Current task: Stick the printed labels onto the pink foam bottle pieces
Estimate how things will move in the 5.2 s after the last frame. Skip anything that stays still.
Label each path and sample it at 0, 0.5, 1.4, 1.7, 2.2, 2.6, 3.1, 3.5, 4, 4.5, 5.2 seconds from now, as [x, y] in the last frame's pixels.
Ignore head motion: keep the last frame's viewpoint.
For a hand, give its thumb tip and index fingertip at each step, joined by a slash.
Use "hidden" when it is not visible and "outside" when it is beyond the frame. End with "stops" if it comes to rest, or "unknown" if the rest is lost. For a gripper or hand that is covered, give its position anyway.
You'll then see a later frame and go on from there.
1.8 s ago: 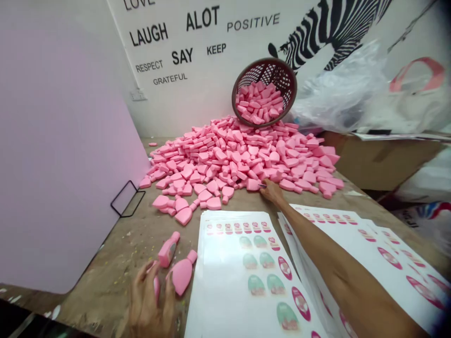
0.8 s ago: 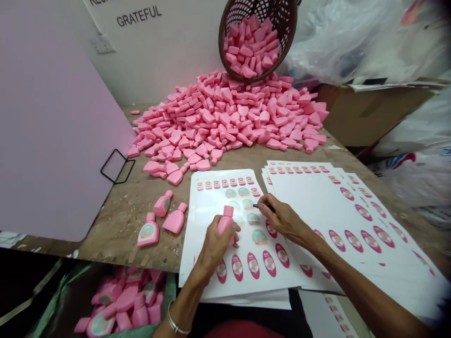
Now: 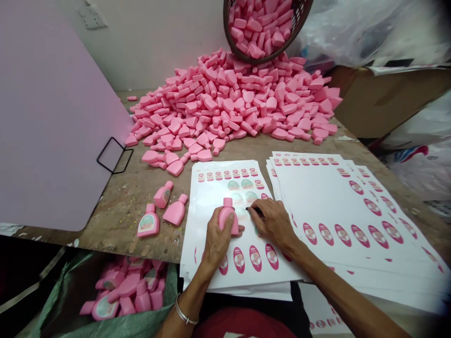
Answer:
pink foam bottle: [175, 211] [175, 211] [175, 211] [175, 211] [175, 211] [175, 211] [175, 211] [175, 211] [161, 210] [152, 198] [152, 198]
pink foam bottle: [228, 218] [229, 218] [226, 217] [226, 217] [225, 217] [224, 216] [229, 222] [219, 227] [178, 213] [157, 215] [157, 215]
pink foam bottle: hidden hidden hidden hidden hidden hidden hidden hidden [201, 157] [203, 191] [237, 227]
small black tool: [256, 210] [256, 212] [258, 215] [253, 219] [250, 219] [249, 217] [239, 205] [234, 198] [210, 153] [218, 191] [269, 232]
pale green label: hidden [241, 216] [233, 216] [228, 219] [226, 220] [225, 217] [229, 223] [218, 229] [178, 213] [156, 214] [156, 214]
left hand: [235, 211]/[234, 210] [233, 211]/[232, 210] [209, 207]/[230, 207] [206, 207]/[228, 205] [206, 207]/[227, 204] [225, 216]/[229, 206] [234, 237]/[232, 215] [222, 243]/[222, 217] [173, 207]/[178, 207] [198, 199]/[198, 192] [249, 223]/[245, 223]
right hand: [252, 208]/[253, 212] [248, 210]/[252, 210] [239, 213]/[237, 206] [233, 217]/[232, 213] [231, 218]/[231, 212] [229, 217]/[230, 210] [224, 219]/[230, 189] [217, 211]/[222, 187] [206, 161]/[207, 151] [204, 196]/[212, 186] [266, 229]/[266, 230]

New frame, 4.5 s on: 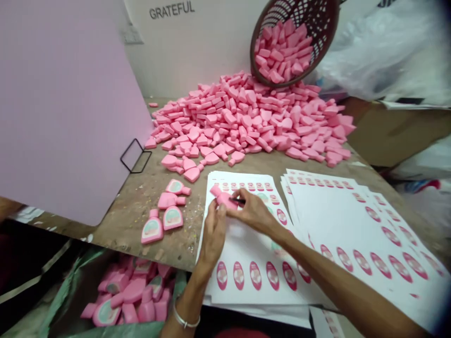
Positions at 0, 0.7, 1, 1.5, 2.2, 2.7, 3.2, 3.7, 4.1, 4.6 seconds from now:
pink foam bottle: [225, 199] [257, 240] [263, 244] [262, 243] [263, 244] [263, 244] [259, 244] [259, 242] [259, 243] [263, 248]
small black tool: [238, 201] [289, 249] [288, 246] [290, 247] [289, 246] [294, 249] [301, 242] [287, 246] [288, 246] [276, 229]
pale green label: hidden [278, 247] [278, 247] [278, 247] [279, 248] [280, 249] [281, 248] [262, 248] [263, 246] [265, 250]
left hand: [222, 207]/[219, 200] [272, 237]/[265, 237] [273, 242]/[269, 238] [271, 240]/[268, 237] [270, 239]/[268, 237] [269, 238]/[267, 236] [248, 227]/[266, 237] [243, 226]/[263, 230] [258, 236]/[264, 231] [279, 266]/[272, 242]
right hand: [225, 204]/[232, 195] [287, 246]/[286, 248] [285, 243]/[285, 246] [284, 242]/[285, 247] [280, 243]/[284, 245] [281, 247]/[287, 248] [290, 239]/[290, 240] [270, 242]/[266, 237] [269, 242]/[267, 234] [261, 240]/[267, 212]

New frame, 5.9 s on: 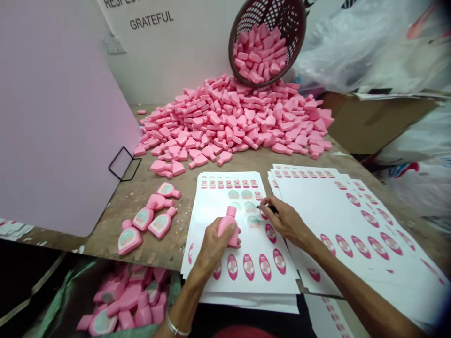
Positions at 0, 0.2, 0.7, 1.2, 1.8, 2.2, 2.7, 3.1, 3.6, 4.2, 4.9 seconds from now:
pink foam bottle: [161, 223] [161, 223] [161, 223] [161, 223] [161, 223] [161, 223] [161, 223] [161, 223] [146, 225] [152, 225] [152, 225]
pink foam bottle: [228, 227] [245, 225] [245, 224] [242, 224] [241, 222] [240, 220] [244, 224] [197, 230] [175, 217] stops
pink foam bottle: hidden hidden hidden hidden hidden hidden hidden [195, 161] [195, 159] [227, 211] [227, 211]
small black tool: [269, 207] [268, 216] [268, 218] [277, 216] [265, 220] [266, 219] [256, 207] [230, 183] [192, 164] [248, 201] [247, 205]
pale green label: [160, 223] [160, 223] [160, 223] [160, 223] [160, 223] [160, 223] [160, 223] [160, 223] [148, 225] stops
pale green label: [254, 222] [255, 220] [257, 217] [254, 218] [241, 224] [241, 222] [246, 225] [196, 231] [174, 218] stops
left hand: [236, 221]/[236, 224] [255, 219]/[253, 221] [252, 217]/[252, 219] [231, 212]/[247, 219] [226, 210]/[246, 212] [243, 220]/[246, 212] [252, 234]/[250, 218] [199, 223]/[203, 225] [176, 212]/[170, 200] [233, 204]/[231, 207] [232, 204]/[231, 207]
right hand: [260, 207]/[258, 205] [265, 216]/[264, 216] [261, 218]/[265, 218] [263, 213]/[261, 212] [249, 217]/[246, 215] [249, 216]/[247, 212] [241, 222]/[247, 195] [220, 189]/[221, 179] [192, 169]/[194, 165] [246, 201]/[247, 204] [242, 205]/[246, 206]

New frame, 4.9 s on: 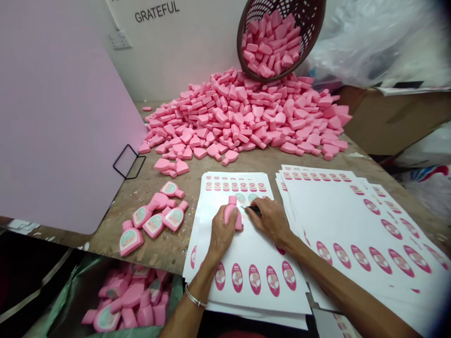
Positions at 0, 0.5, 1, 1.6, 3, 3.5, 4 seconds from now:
pink foam bottle: [233, 215] [233, 215] [231, 215] [233, 218] [228, 221] [185, 231] [160, 230]
small black tool: [254, 208] [256, 210] [264, 209] [259, 216] [266, 197] [222, 184] [185, 164]
pale green label: [243, 211] [243, 211] [242, 211] [235, 219] [229, 222] [190, 232] [160, 233]
left hand: [237, 208]/[237, 210] [236, 208]/[236, 210] [219, 204]/[234, 206] [218, 205]/[239, 205] [234, 216]/[238, 216] [188, 224]/[191, 221] [161, 225]/[158, 212]
right hand: [248, 208]/[252, 209] [246, 208]/[253, 210] [249, 207]/[248, 205] [242, 213]/[240, 211] [250, 202]/[253, 188] [210, 185]/[214, 180] [178, 171]/[188, 164]

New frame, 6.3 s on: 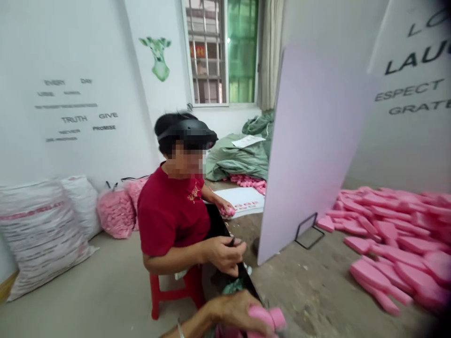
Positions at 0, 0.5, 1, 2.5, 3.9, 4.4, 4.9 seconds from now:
pink foam bottle: [264, 321] outside outside outside hidden outside outside

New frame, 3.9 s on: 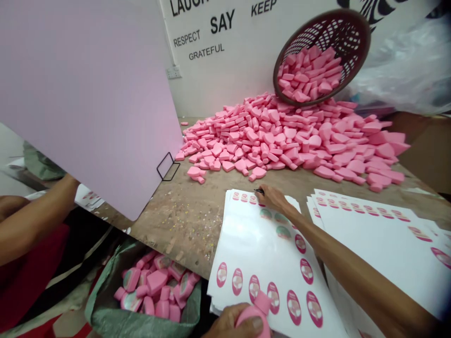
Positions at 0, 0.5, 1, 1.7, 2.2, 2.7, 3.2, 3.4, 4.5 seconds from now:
pink foam bottle: hidden [219, 221] [222, 233] [255, 236] [275, 233] [274, 232] [275, 234] [273, 236] [270, 237]
small black tool: [259, 191] [316, 241] [326, 265] [308, 232] [299, 233] [295, 233] [319, 232] [312, 245] [302, 247]
pale green label: [283, 232] [285, 233] [284, 232] [284, 232] [284, 232] [285, 232] [293, 228] [281, 237] [272, 239]
stack of printed label sheets: [261, 252] [263, 253] [268, 258] stops
right hand: [256, 192]/[259, 193] [305, 235]/[310, 238] [311, 256]/[317, 261] [304, 230]/[303, 232] [297, 231]/[297, 233] [290, 232]/[295, 234] [304, 228]/[303, 227] [293, 235]/[288, 229] [283, 237]/[279, 233]

